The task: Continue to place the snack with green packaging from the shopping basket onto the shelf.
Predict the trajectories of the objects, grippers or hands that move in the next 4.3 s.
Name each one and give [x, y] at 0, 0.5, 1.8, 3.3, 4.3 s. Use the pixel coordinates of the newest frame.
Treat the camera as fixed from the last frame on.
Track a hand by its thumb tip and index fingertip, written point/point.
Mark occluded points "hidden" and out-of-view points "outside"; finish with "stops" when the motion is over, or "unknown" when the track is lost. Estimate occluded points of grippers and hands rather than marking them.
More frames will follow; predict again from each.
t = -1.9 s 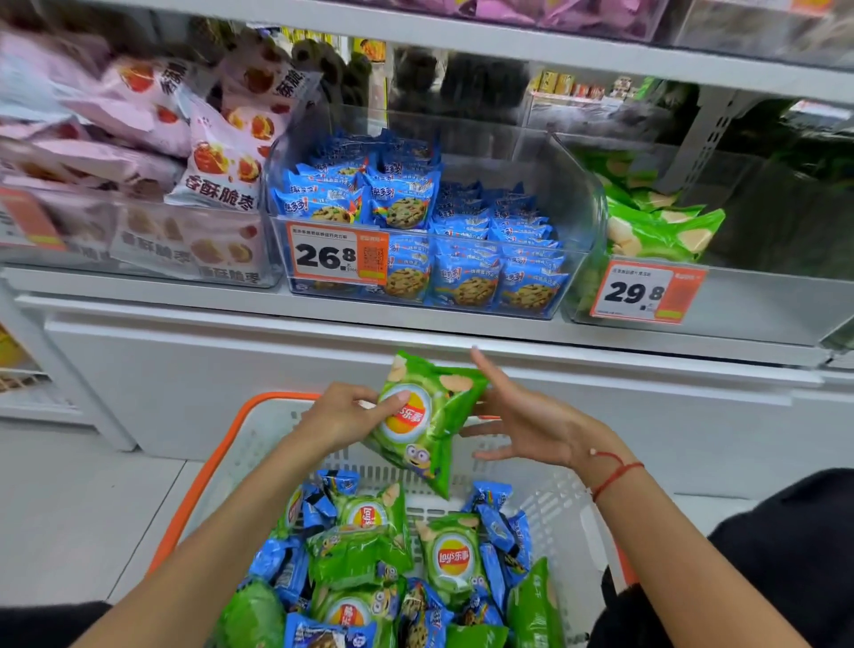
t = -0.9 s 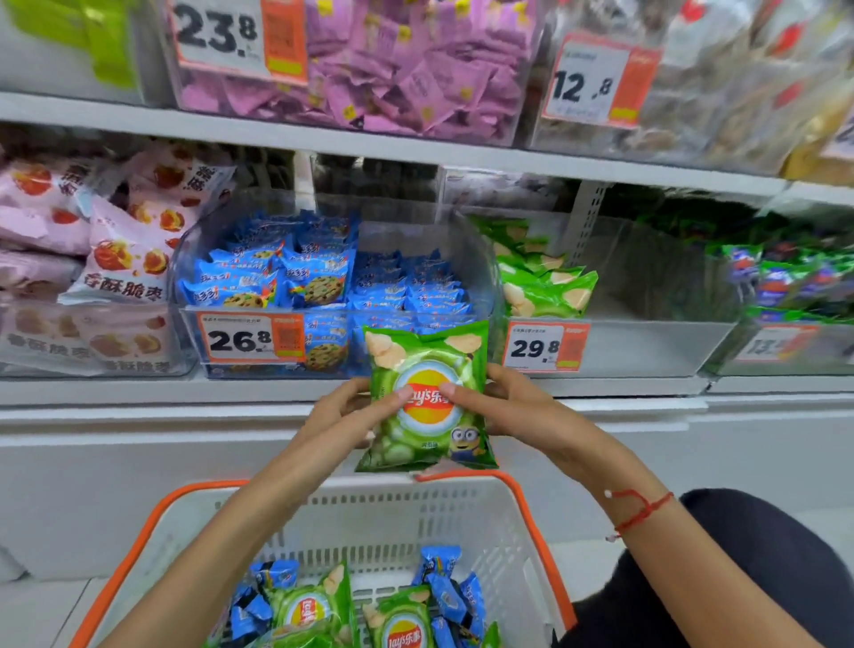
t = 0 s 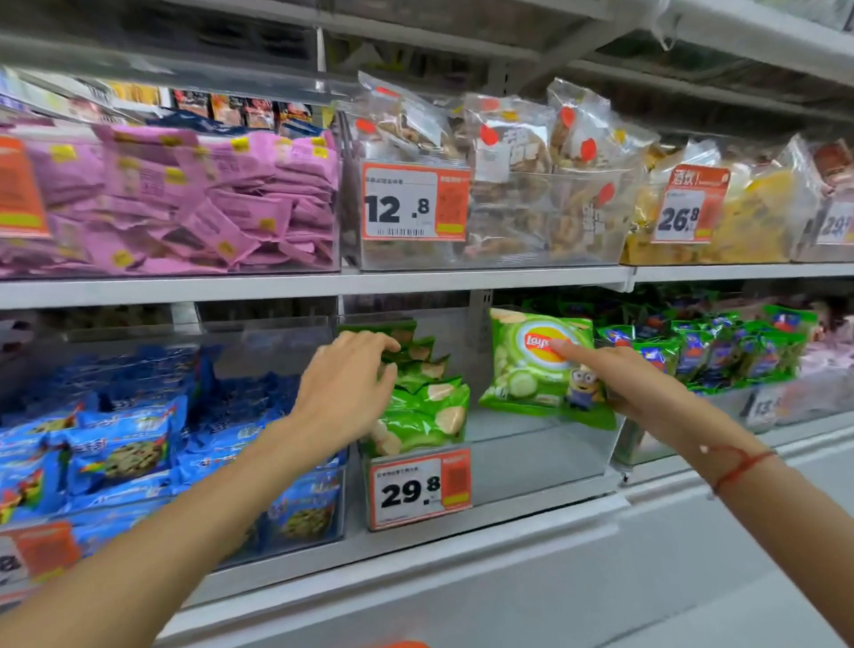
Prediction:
green Lay's chip bag: [547, 366] [496, 346] [444, 341] [449, 348] [449, 348]
left hand: [395, 356]/[398, 337] [408, 353]/[388, 360] [415, 363]/[399, 352] [333, 549]/[336, 545] outside
right hand: [538, 335]/[555, 377] [492, 325]/[518, 344] [446, 357]/[438, 314] [390, 577]/[378, 567] outside

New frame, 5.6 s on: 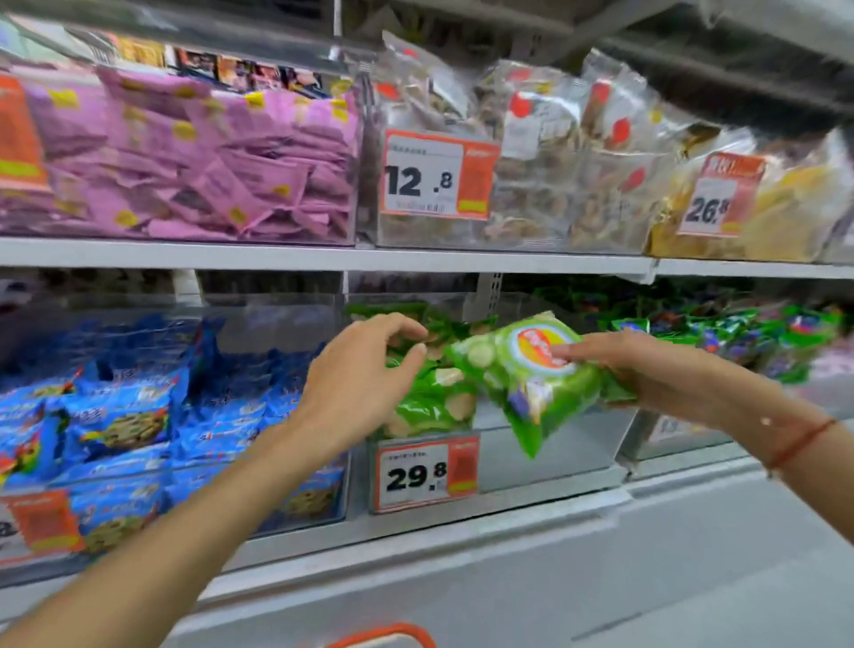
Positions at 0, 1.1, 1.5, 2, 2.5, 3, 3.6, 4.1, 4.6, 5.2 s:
green Lay's chip bag: [534, 374] [461, 340] [458, 339] [463, 344] [473, 348] stops
green Lay's chip bag: outside outside outside outside outside outside outside outside outside [364, 616]
left hand: [428, 339]/[433, 330] [430, 349]/[423, 349] [431, 351]/[423, 348] [425, 345]/[417, 347] [409, 398]/[419, 385] outside outside outside outside [370, 584]/[375, 570]
right hand: [549, 362]/[541, 369] [473, 361]/[463, 321] [469, 362]/[458, 324] [477, 372]/[466, 318] [472, 400]/[467, 373] outside outside outside outside/[272, 626] [394, 527]/[391, 502]

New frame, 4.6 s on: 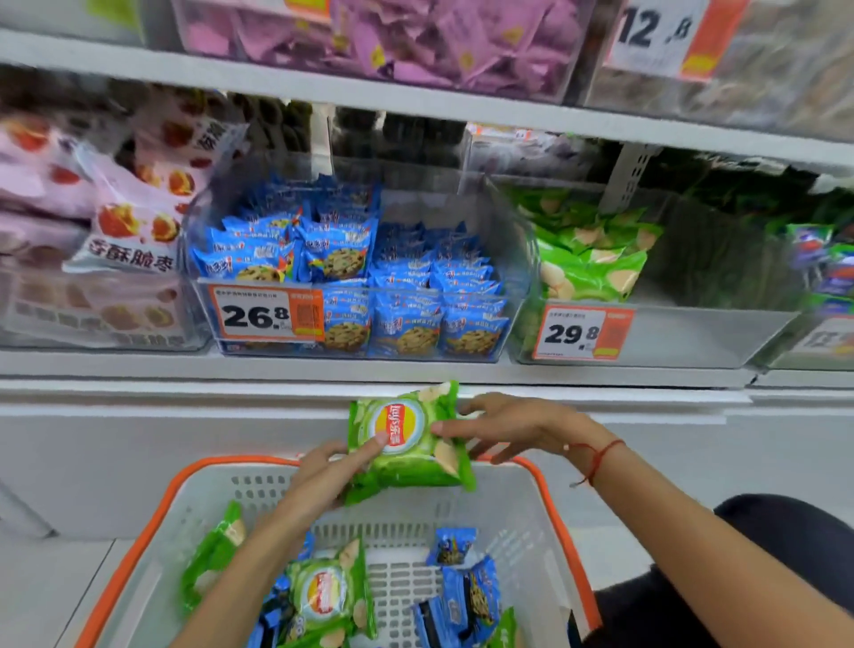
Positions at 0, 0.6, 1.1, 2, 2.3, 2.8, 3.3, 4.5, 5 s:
green Lay's chip bag: [406, 438] [596, 384] [758, 234] [630, 262] [638, 263] [628, 272] [627, 270] [647, 264] [647, 264]
left hand: [393, 436]/[371, 456] [567, 386]/[545, 391] [607, 226]/[600, 212] [581, 234]/[573, 230] [574, 238]/[571, 222] [617, 223]/[609, 206] [606, 239]/[596, 219] [528, 403]/[533, 401] [388, 615]/[386, 595]
right hand: [429, 426]/[439, 425] [584, 354]/[564, 344] [752, 213]/[757, 256] [618, 271]/[619, 228] [631, 268]/[636, 229] [607, 271]/[613, 235] [638, 279]/[649, 273] [551, 409]/[545, 410] [449, 610]/[453, 602]

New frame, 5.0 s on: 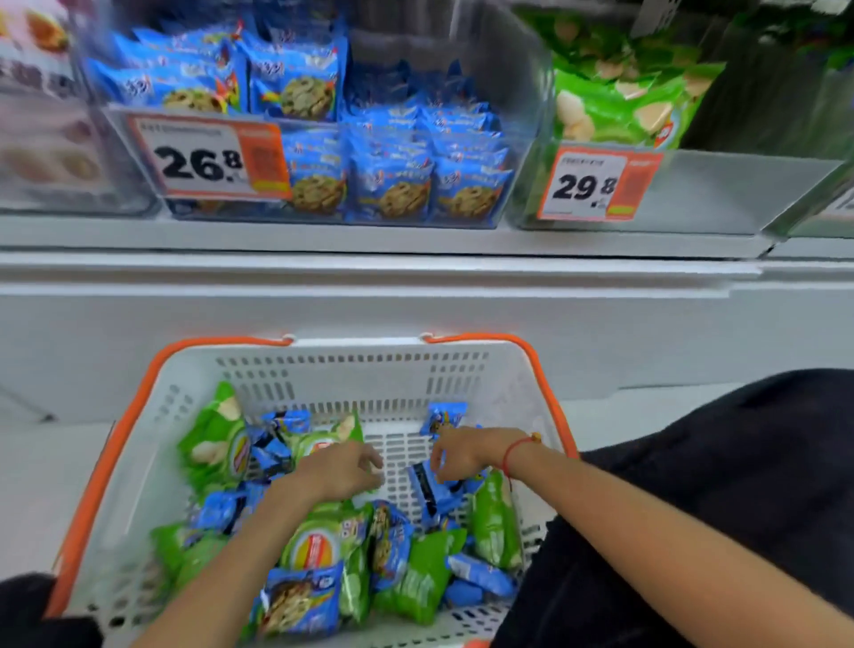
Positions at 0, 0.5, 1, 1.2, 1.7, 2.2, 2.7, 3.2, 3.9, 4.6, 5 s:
green Lay's chip bag: [495, 521] [493, 504] [416, 415] [414, 407] [479, 272] outside [689, 118] [673, 145] [671, 151] [688, 130] [688, 130]
left hand: [384, 476]/[381, 461] [403, 536]/[403, 508] [421, 429]/[412, 409] [421, 407]/[410, 407] [453, 272]/[439, 252] [822, 21]/outside [698, 89]/[675, 46] [677, 117]/[648, 81] [680, 92]/[644, 77] [542, 190]/[545, 195] [375, 425]/[382, 421]
right hand: [441, 471]/[444, 464] [487, 482]/[467, 466] [454, 348]/[459, 401] [425, 344]/[431, 385] [468, 241]/[456, 232] outside [701, 101]/[715, 110] [681, 131]/[700, 133] [701, 115]/[711, 76] [559, 246]/[546, 245] [436, 416]/[436, 422]

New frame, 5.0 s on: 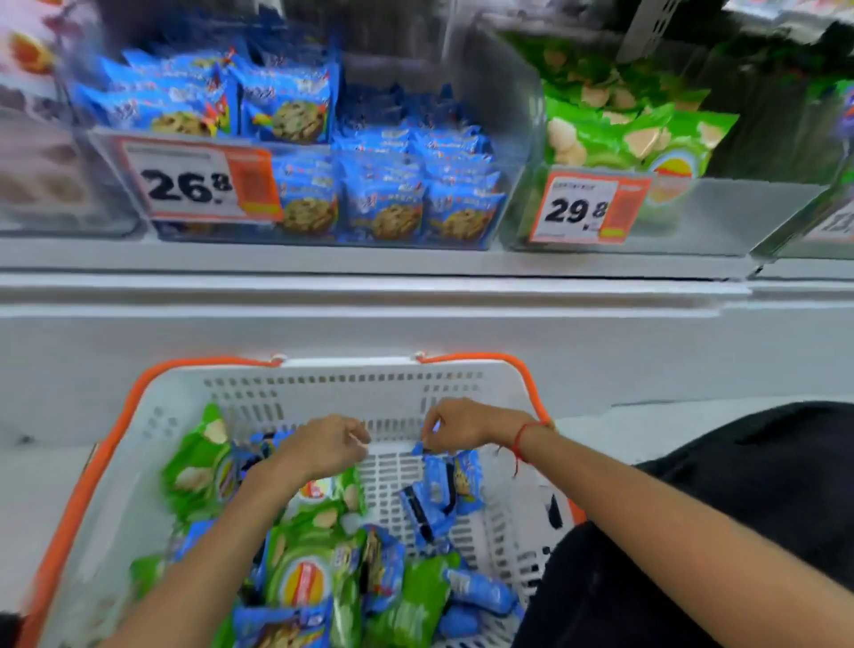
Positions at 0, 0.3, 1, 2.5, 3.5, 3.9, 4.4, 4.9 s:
green Lay's chip bag: [414, 601] [414, 601] [439, 537] [737, 83] [686, 183] [664, 205] [694, 189] [698, 183]
left hand: [366, 449]/[374, 444] [355, 572]/[354, 523] [373, 541]/[378, 509] [753, 122]/[696, 86] [697, 136]/[652, 136] [674, 160]/[636, 147] [661, 118]/[660, 96] [367, 376]/[364, 381]
right hand: [428, 439]/[429, 445] [393, 570]/[398, 528] [446, 525]/[436, 488] [773, 93]/[754, 51] [721, 148]/[707, 127] [694, 173]/[678, 161] [700, 156]/[694, 120] [424, 399]/[419, 396]

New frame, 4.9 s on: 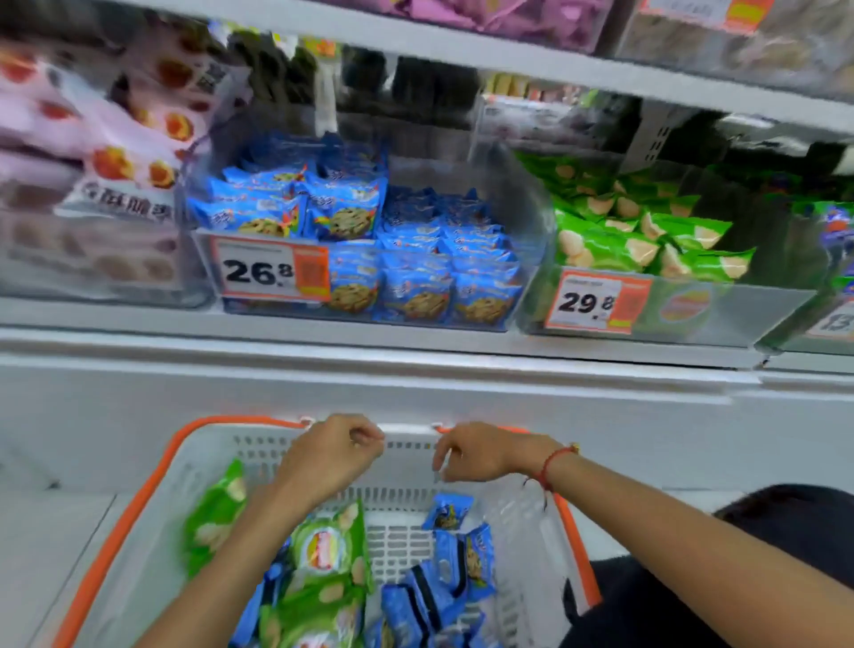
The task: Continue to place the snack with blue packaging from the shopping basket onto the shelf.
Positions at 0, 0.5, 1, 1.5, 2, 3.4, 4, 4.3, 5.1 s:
blue cookie packet: [404, 615] [399, 609] [410, 575] [397, 437] [395, 357] [335, 214] [333, 214] [333, 214] hidden
left hand: [389, 443]/[386, 448] [384, 610]/[361, 589] [380, 567]/[362, 556] [386, 432]/[380, 432] [378, 359]/[377, 346] [319, 198]/[327, 180] [353, 296]/[358, 284] [374, 469]/[385, 460] [335, 562]/[318, 546]
right hand: [441, 470]/[435, 466] [414, 636]/[396, 563] [402, 592]/[396, 559] [421, 447]/[394, 426] [394, 373]/[391, 347] [367, 224]/[334, 201] [412, 343]/[401, 338] [434, 499]/[426, 495] [438, 587]/[433, 553]

